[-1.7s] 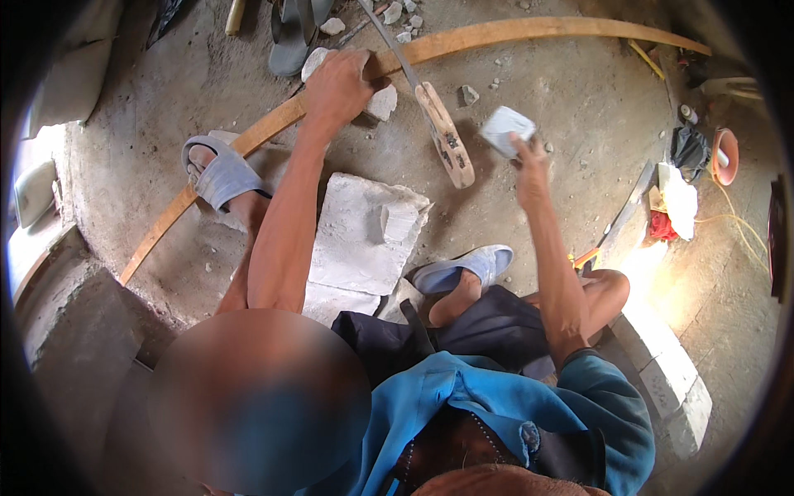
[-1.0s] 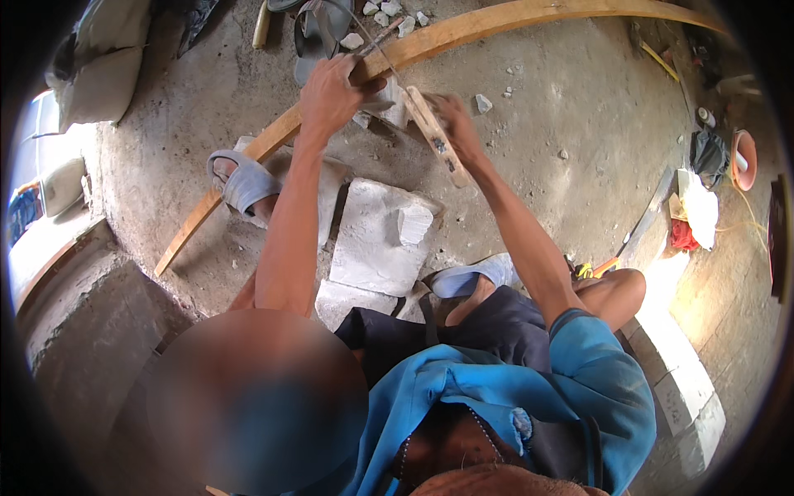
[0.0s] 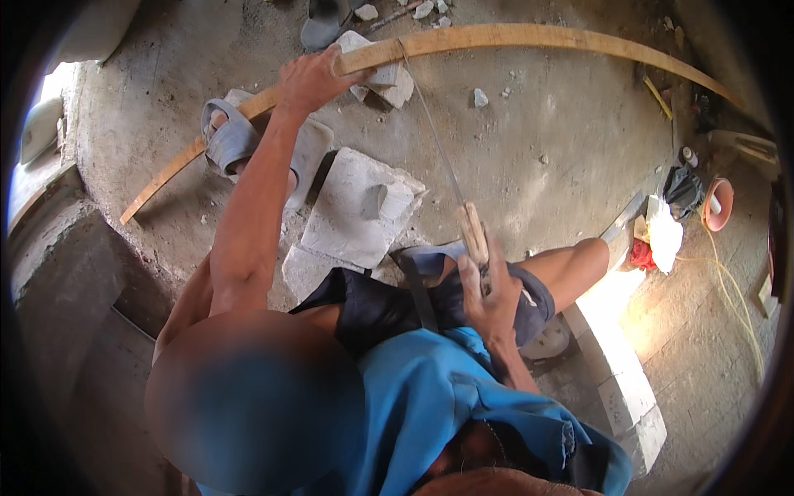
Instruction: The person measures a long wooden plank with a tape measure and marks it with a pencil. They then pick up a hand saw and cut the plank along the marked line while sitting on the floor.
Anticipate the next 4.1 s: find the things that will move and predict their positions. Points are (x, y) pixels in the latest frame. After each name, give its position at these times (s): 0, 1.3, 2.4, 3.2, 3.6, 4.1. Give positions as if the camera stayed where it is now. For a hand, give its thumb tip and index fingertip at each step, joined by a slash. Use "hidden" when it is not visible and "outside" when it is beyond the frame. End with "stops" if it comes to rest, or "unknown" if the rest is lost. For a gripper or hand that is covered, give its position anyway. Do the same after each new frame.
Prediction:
hand saw with wooden handle: (468, 215) (422, 92) (431, 104) (463, 242) (454, 238) (459, 249)
left hand: (369, 77)/(336, 51) (359, 47)/(336, 70) (360, 37)/(341, 53) (356, 39)/(338, 52) stops
right hand: (459, 248)/(479, 214) (424, 145)/(449, 124) (415, 157)/(439, 135) (441, 267)/(466, 234) (435, 258)/(461, 225) (438, 267)/(464, 234)

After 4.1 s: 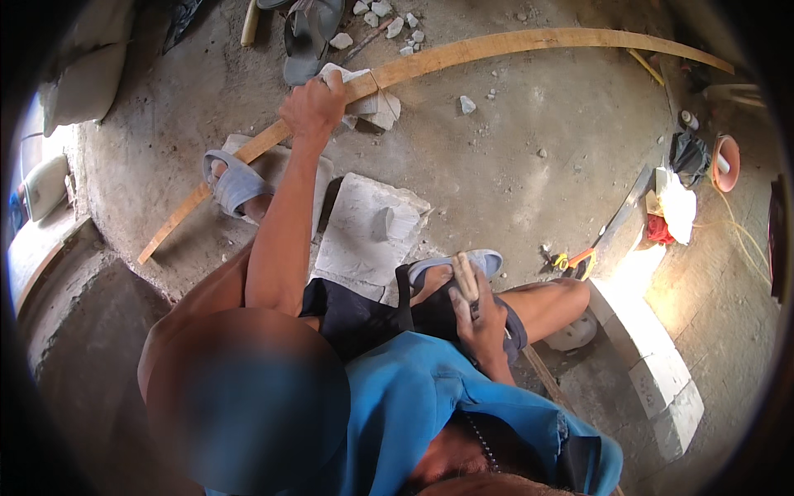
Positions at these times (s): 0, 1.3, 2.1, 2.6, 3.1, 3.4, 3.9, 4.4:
hand saw with wooden handle: (460, 263) (416, 157) (409, 136) (405, 138) (410, 138) (451, 238) (439, 212) (415, 147)
right hand: (447, 279)/(468, 245) (420, 212)/(439, 182) (419, 199)/(436, 170) (414, 187)/(430, 158) (415, 182)/(430, 154) (440, 259)/(457, 229) (432, 236)/(451, 207) (416, 187)/(432, 163)

